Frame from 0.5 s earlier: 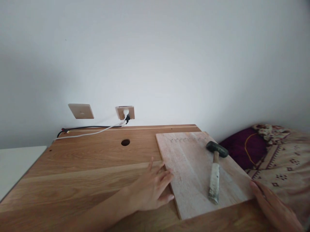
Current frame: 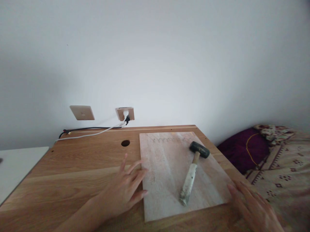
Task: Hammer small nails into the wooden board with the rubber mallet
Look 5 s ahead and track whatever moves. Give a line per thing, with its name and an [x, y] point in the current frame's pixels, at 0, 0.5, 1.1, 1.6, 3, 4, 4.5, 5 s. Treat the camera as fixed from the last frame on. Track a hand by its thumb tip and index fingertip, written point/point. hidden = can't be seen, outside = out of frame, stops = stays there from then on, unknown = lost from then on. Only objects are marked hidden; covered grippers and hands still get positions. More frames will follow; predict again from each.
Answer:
pale wooden board: [177, 166] [143, 174] stops
left hand: [147, 193]/[150, 174] [87, 208]/[101, 187] [120, 144]/[123, 147] [122, 138]/[120, 143] [126, 133]/[129, 139] [140, 139]/[139, 140] [140, 146]/[146, 153] [102, 216]/[113, 197]
right hand: [244, 203]/[226, 190] [206, 199]/[194, 190] [154, 139]/[154, 135] [153, 135]/[154, 133] [140, 140]/[142, 138] [133, 141]/[132, 143] [156, 142]/[153, 140] [179, 163]/[178, 160]

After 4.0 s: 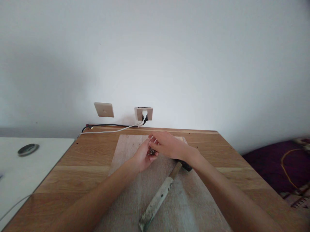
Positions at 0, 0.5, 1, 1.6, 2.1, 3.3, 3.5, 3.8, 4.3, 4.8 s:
rubber mallet with white handle: [167, 183] [167, 183] [167, 183] [167, 183] [167, 183] [180, 190] [181, 188] [117, 174] [111, 176] [105, 178]
pale wooden board: [155, 177] [155, 177] [156, 176] [112, 173] [111, 173] [161, 182] stops
small metal nail: hidden hidden hidden hidden hidden hidden hidden [165, 166] [158, 161] [138, 149]
left hand: [156, 140]/[156, 142] [158, 148]/[163, 156] [119, 212]/[130, 196] [59, 208]/[66, 194] [43, 208]/[57, 201] [178, 219]/[175, 206] [186, 220]/[178, 223] [119, 195]/[122, 197] unknown
right hand: [151, 142]/[149, 144] [175, 146]/[171, 143] [199, 172]/[196, 168] [154, 189]/[149, 176] [148, 189]/[145, 172] [219, 188]/[217, 176] [220, 184]/[216, 175] [190, 182]/[181, 178] [165, 162]/[162, 168] [142, 150]/[138, 151]

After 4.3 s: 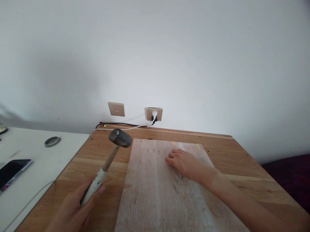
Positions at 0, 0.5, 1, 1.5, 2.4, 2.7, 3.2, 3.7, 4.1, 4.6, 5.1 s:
rubber mallet with white handle: [122, 171] [115, 172] [122, 167] [130, 165] [124, 162] [127, 163] [128, 163] [140, 163] [138, 162] [133, 161] [134, 161]
small metal nail: [167, 161] [147, 148] stops
small metal nail: hidden hidden hidden hidden hidden hidden hidden hidden [187, 161] [162, 147] [159, 149]
right hand: [175, 163]/[171, 169] [151, 149]/[147, 150] [149, 151]/[146, 144] [181, 157]/[175, 156] [159, 150]/[153, 151] [158, 150]/[152, 152] [156, 150]/[151, 148] [182, 150]/[176, 146] [190, 164]/[189, 166] [165, 149]/[161, 149] [162, 151]/[160, 151]

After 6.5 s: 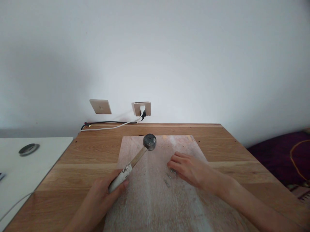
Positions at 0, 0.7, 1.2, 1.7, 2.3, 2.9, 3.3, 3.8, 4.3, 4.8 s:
rubber mallet with white handle: [131, 164] [125, 162] [133, 158] [141, 158] [137, 158] [136, 159] [146, 156] [146, 158] [141, 160] [141, 160]
small metal nail: [169, 167] [154, 145] [155, 146] hidden hidden hidden hidden hidden hidden hidden
small metal nail: hidden hidden hidden [173, 169] [172, 148] [162, 145] [164, 146] hidden hidden hidden
small metal nail: hidden hidden hidden hidden hidden hidden [170, 169] [170, 170] [169, 152] [168, 145]
left hand: [127, 180]/[129, 177] [121, 177]/[124, 174] [129, 173]/[132, 170] [135, 173]/[136, 173] [133, 174]/[135, 171] [133, 174]/[134, 175] [140, 172]/[141, 171] [141, 173]/[141, 172] [137, 175]/[139, 173] [137, 175]/[139, 172]
right hand: [177, 168]/[173, 173] [157, 145]/[155, 146] [158, 147]/[156, 140] [178, 169]/[174, 174] [174, 151]/[172, 152] [164, 146]/[163, 147] [169, 147]/[167, 141] [173, 175]/[175, 177] [173, 156]/[169, 157] [171, 146]/[168, 147]

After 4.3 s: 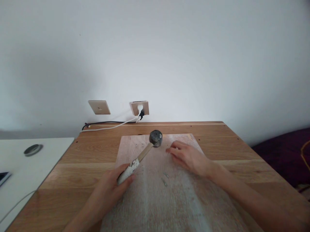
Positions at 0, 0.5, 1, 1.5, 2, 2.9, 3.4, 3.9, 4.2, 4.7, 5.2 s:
rubber mallet with white handle: [139, 159] [138, 159] [146, 156] [153, 155] [150, 154] [149, 154] [160, 153] [158, 151] [154, 153] [153, 153] [155, 153]
small metal nail: [167, 151] [167, 144] [167, 146] [170, 147] hidden hidden hidden hidden hidden hidden hidden
small metal nail: [166, 175] [166, 175] [166, 175] [166, 175] [164, 175] [175, 144] [179, 145] [177, 145] [177, 145] [176, 144] hidden
small metal nail: [164, 182] [164, 182] [164, 182] [164, 182] [164, 182] [164, 182] [164, 182] [160, 186] [162, 183] [183, 143] [182, 145]
left hand: [134, 174]/[136, 172] [133, 175]/[136, 172] [140, 171]/[142, 170] [147, 170]/[147, 171] [146, 168]/[146, 170] [145, 169]/[145, 171] [154, 167]/[154, 168] [154, 165]/[153, 166] [149, 166]/[148, 169] [148, 167]/[147, 169] [150, 168]/[150, 169]
right hand: [171, 155]/[167, 156] [169, 145]/[166, 146] [167, 144]/[167, 146] [173, 147]/[174, 143] [167, 184]/[169, 186] [177, 144]/[174, 144] [181, 146]/[180, 141] [165, 193]/[166, 194] [166, 187]/[170, 191] [186, 143]/[183, 145] [185, 145]/[184, 145]

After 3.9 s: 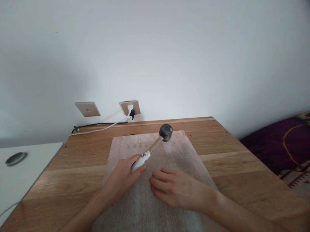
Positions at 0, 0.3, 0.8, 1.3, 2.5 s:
rubber mallet with white handle: [150, 151] [145, 152] [145, 153] [147, 153] [161, 150]
small metal nail: [153, 185] [154, 182] [174, 141] [174, 143] hidden
left hand: [145, 166]/[145, 166] [141, 167]/[140, 169] [139, 168]/[140, 169] [141, 168]/[142, 169] [155, 164]/[155, 166]
right hand: [156, 192]/[158, 193] [158, 186]/[162, 189] [178, 141]/[175, 142] [177, 142]/[176, 143] [187, 146]/[191, 132]

